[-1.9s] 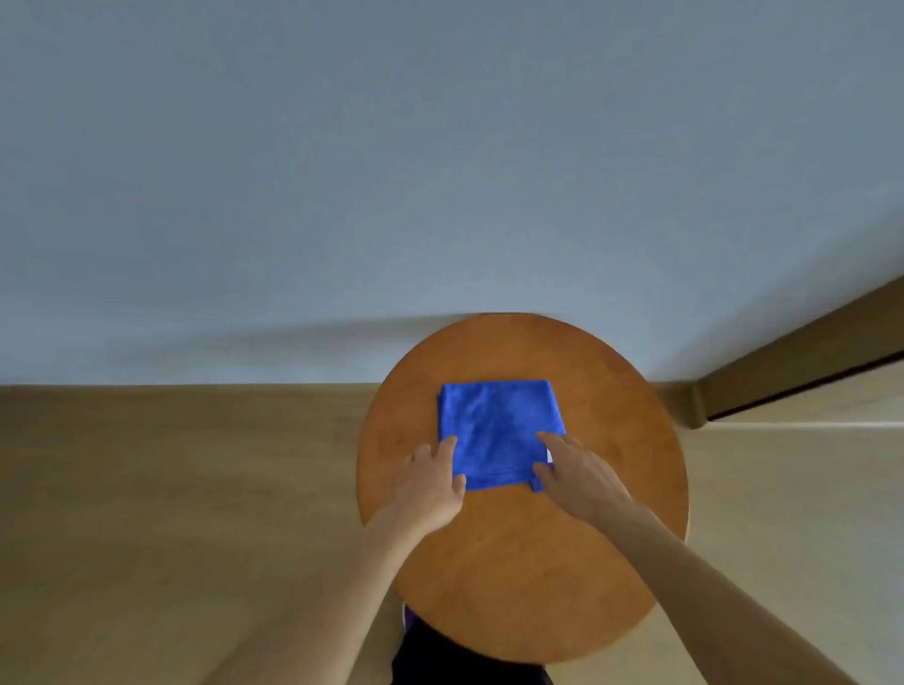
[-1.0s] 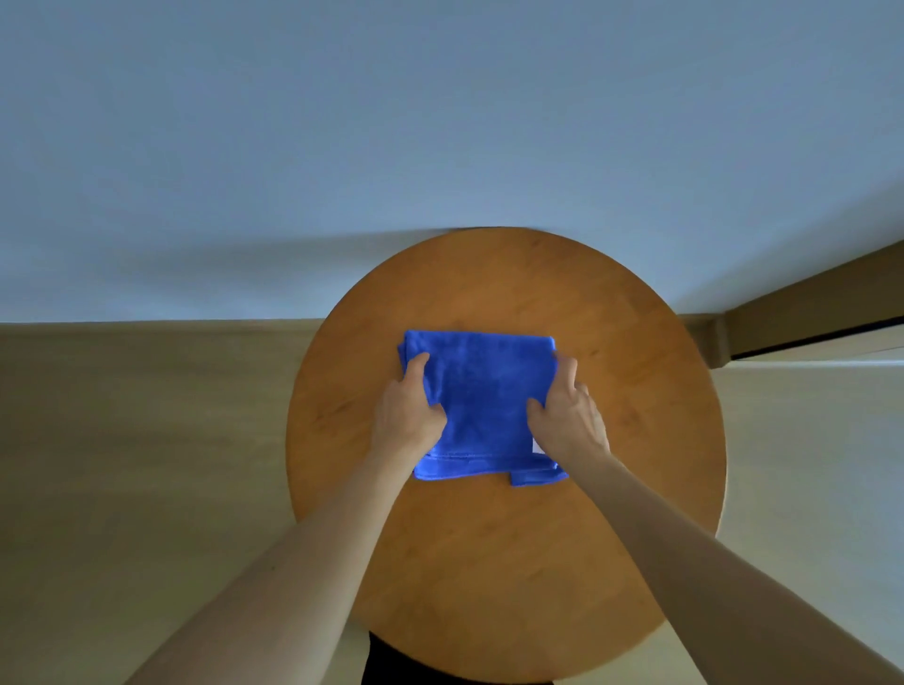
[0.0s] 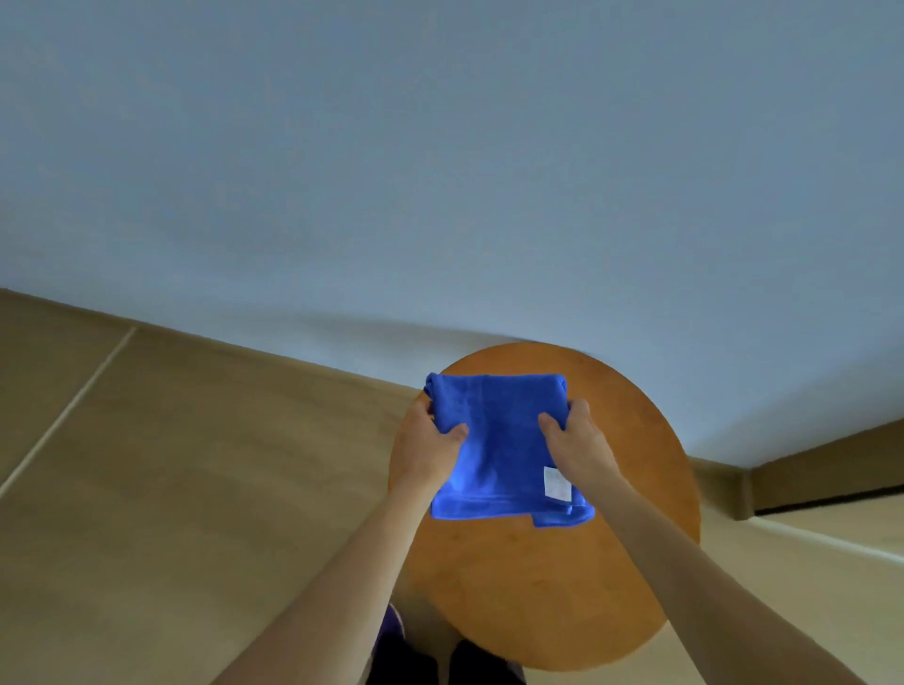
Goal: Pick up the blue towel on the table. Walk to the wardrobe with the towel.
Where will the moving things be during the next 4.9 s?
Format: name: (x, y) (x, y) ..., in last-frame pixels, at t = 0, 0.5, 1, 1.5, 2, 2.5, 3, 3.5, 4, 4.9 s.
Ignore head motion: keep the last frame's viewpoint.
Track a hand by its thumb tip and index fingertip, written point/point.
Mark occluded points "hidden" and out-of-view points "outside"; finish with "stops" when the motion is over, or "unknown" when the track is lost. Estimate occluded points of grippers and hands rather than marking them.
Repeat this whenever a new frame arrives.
blue towel: (501, 446) (272, 450) outside outside outside outside outside outside outside outside
left hand: (464, 426)/(453, 414) (201, 438)/(194, 435) outside outside outside outside outside outside outside outside
right hand: (547, 415)/(554, 417) (304, 394)/(322, 391) (13, 416)/(40, 420) outside outside outside outside outside outside outside

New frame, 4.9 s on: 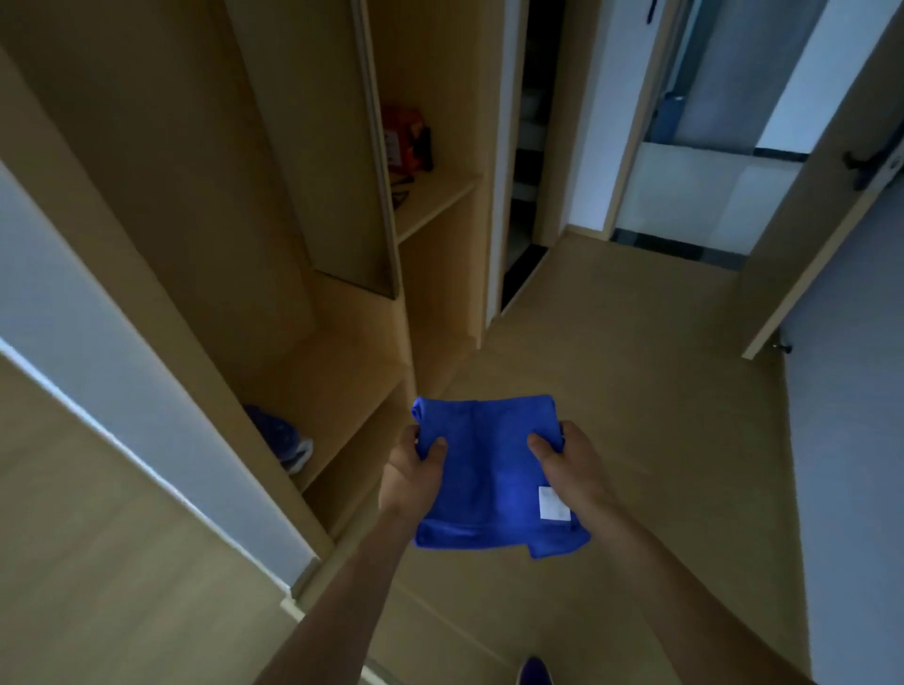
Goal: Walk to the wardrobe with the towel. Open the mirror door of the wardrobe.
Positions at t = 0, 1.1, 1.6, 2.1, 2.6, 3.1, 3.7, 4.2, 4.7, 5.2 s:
blue towel: (492, 473) (461, 287) (431, 262) (431, 235) (407, 220) (390, 210) (391, 217) (414, 206) (428, 203) (461, 200)
framed mirror door: (318, 99) (318, 99) (318, 99) (318, 99) (318, 99) (318, 99) (323, 63) (322, 55) (332, 56) (355, 56)
left hand: (440, 435)/(438, 434) (429, 267)/(421, 269) (390, 254)/(387, 255) (390, 219)/(391, 225) (365, 190)/(366, 202) (353, 174)/(358, 188) (360, 183)/(350, 183) (386, 157)/(369, 138) (400, 156)/(381, 141) (428, 159)/(415, 144)
right hand: (534, 436)/(538, 443) (478, 257)/(484, 264) (441, 229)/(441, 222) (424, 197)/(419, 196) (401, 184)/(395, 184) (395, 177)/(389, 175) (381, 159)/(376, 139) (385, 157)/(368, 141) (393, 153)/(382, 143) (421, 157)/(407, 148)

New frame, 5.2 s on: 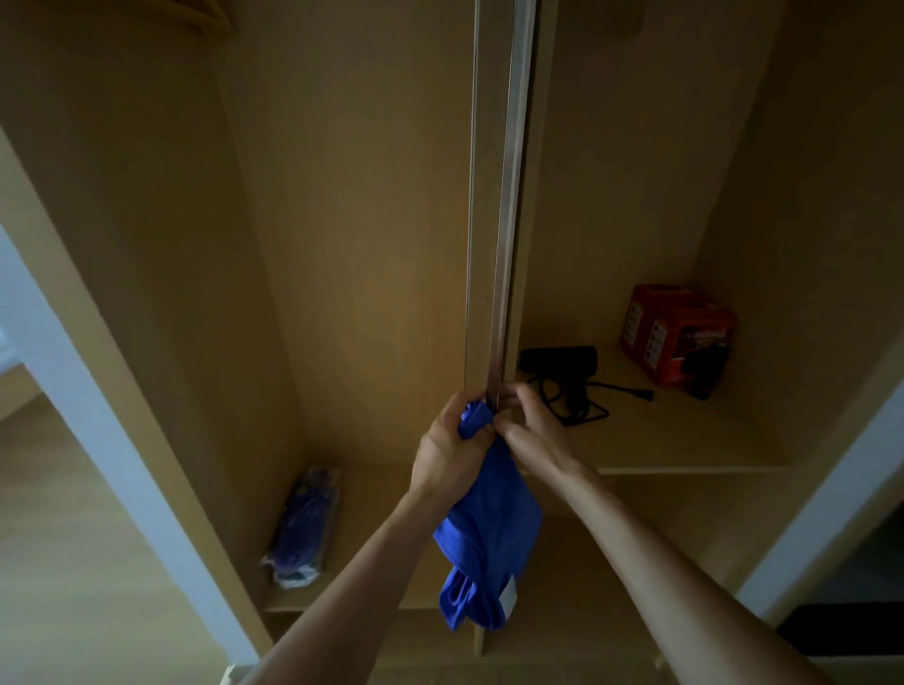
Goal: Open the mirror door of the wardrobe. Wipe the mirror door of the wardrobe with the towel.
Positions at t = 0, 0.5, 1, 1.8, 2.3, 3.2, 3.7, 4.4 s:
blue towel: (490, 523) (497, 573) (507, 606) (540, 624) (593, 593) (610, 544) (599, 525) (430, 504)
framed mirror door: (492, 247) (500, 259) (506, 265) (523, 276) (538, 257) (509, 237) (505, 230) (513, 238)
left hand: (487, 424)/(488, 391) (492, 461)/(496, 425) (501, 485)/(507, 457) (538, 496)/(547, 478) (595, 484)/(609, 452) (623, 447)/(632, 400) (615, 431)/(606, 381) (430, 378)/(404, 347)
right hand: (492, 412)/(489, 386) (495, 445)/(497, 423) (505, 466)/(506, 450) (545, 475)/(538, 462) (605, 455)/(596, 445) (634, 425)/(628, 399) (629, 415)/(630, 383) (577, 409)/(641, 362)

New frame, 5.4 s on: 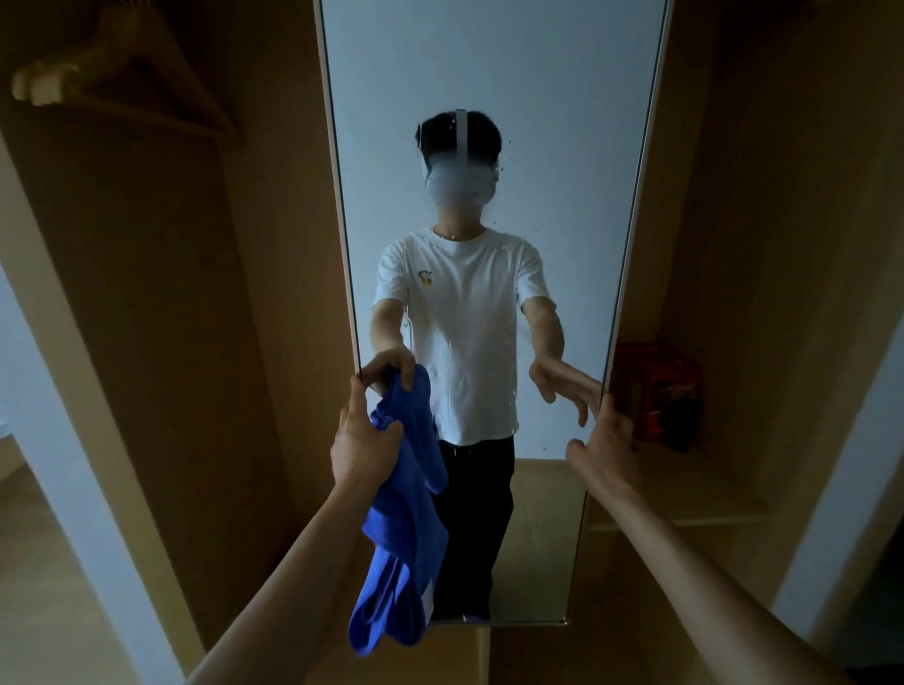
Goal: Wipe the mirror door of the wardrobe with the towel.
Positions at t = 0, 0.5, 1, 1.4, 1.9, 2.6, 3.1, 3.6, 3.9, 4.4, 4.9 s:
blue towel: (403, 537) (403, 513) (396, 509) (447, 505) (448, 479) (480, 485) (475, 471) (483, 454) (491, 458) (483, 457) (463, 402)
left hand: (391, 423)/(360, 371) (391, 412)/(368, 361) (393, 412)/(367, 374) (450, 388)/(440, 344) (437, 384)/(431, 357) (479, 430)/(500, 438) (475, 408)/(499, 421) (476, 406)/(469, 408) (465, 388)/(458, 382) (457, 387)/(443, 360) (456, 360)/(449, 344)
right hand: (570, 441)/(605, 389) (564, 430)/(594, 376) (559, 436)/(589, 387) (476, 433)/(470, 447) (492, 432)/(481, 433) (485, 373)/(483, 400) (500, 363)/(491, 384) (467, 402)/(492, 364) (479, 420)/(488, 388) (477, 403)/(481, 384) (455, 348)/(461, 321)

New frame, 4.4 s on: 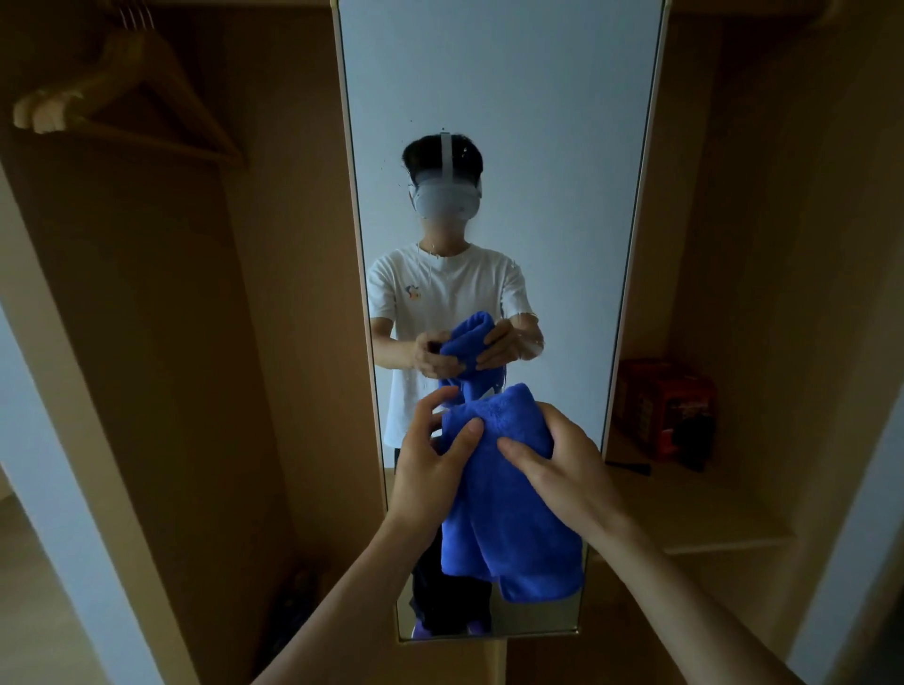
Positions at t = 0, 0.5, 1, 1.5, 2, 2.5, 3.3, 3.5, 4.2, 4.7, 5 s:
blue towel: (508, 494) (487, 436) (472, 407) (474, 403) (487, 346) (485, 235) (446, 38) (423, 10) (437, 123) (435, 38) (454, 129)
left hand: (479, 419)/(463, 390) (480, 393)/(469, 374) (456, 389)/(449, 344) (455, 353)/(430, 338) (455, 297)/(446, 278) (447, 203)/(435, 180) (363, 104)/(332, 48) (350, 102)/(333, 52) (318, 119)/(347, 98) (319, 116)/(344, 95) (329, 122)/(343, 99)
right hand: (500, 436)/(503, 414) (478, 380)/(481, 349) (476, 359)/(504, 311) (462, 354)/(476, 330) (467, 300)/(470, 283) (458, 206)/(458, 185) (419, 65)/(388, 18) (389, 30)/outside (409, 168)/(386, 128) (394, 44)/(363, 12) (407, 156)/(395, 132)

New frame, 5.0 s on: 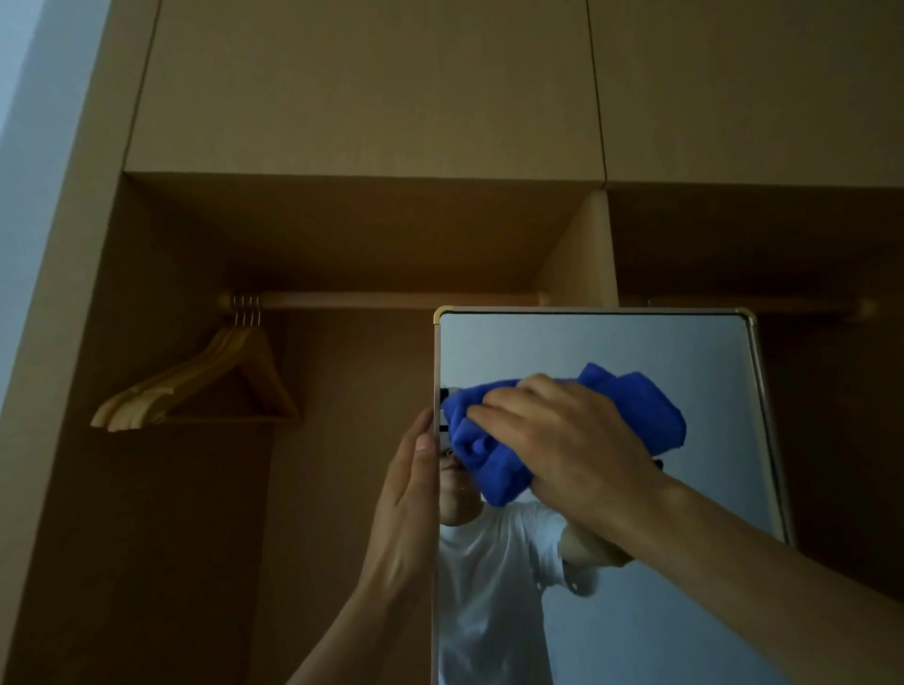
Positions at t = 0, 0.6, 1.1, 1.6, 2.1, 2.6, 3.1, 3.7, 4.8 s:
blue towel: (558, 431) (601, 354) (623, 431) (637, 383) (666, 387) (697, 418) (713, 354) (741, 455) (774, 448)
left hand: (426, 430)/(437, 400) (449, 436)/(437, 404) (476, 446)/(431, 412) (496, 444)/(438, 414) (510, 454)/(439, 422) (512, 455)/(435, 415) (521, 445)/(444, 406) (515, 456)/(441, 416) (513, 456)/(440, 410)
right hand: (501, 456)/(490, 432) (548, 350)/(522, 322) (580, 445)/(550, 417) (580, 392)/(563, 367) (613, 398)/(591, 372) (644, 432)/(625, 412) (658, 348)/(628, 316) (684, 466)/(649, 437) (743, 426)/(732, 390)

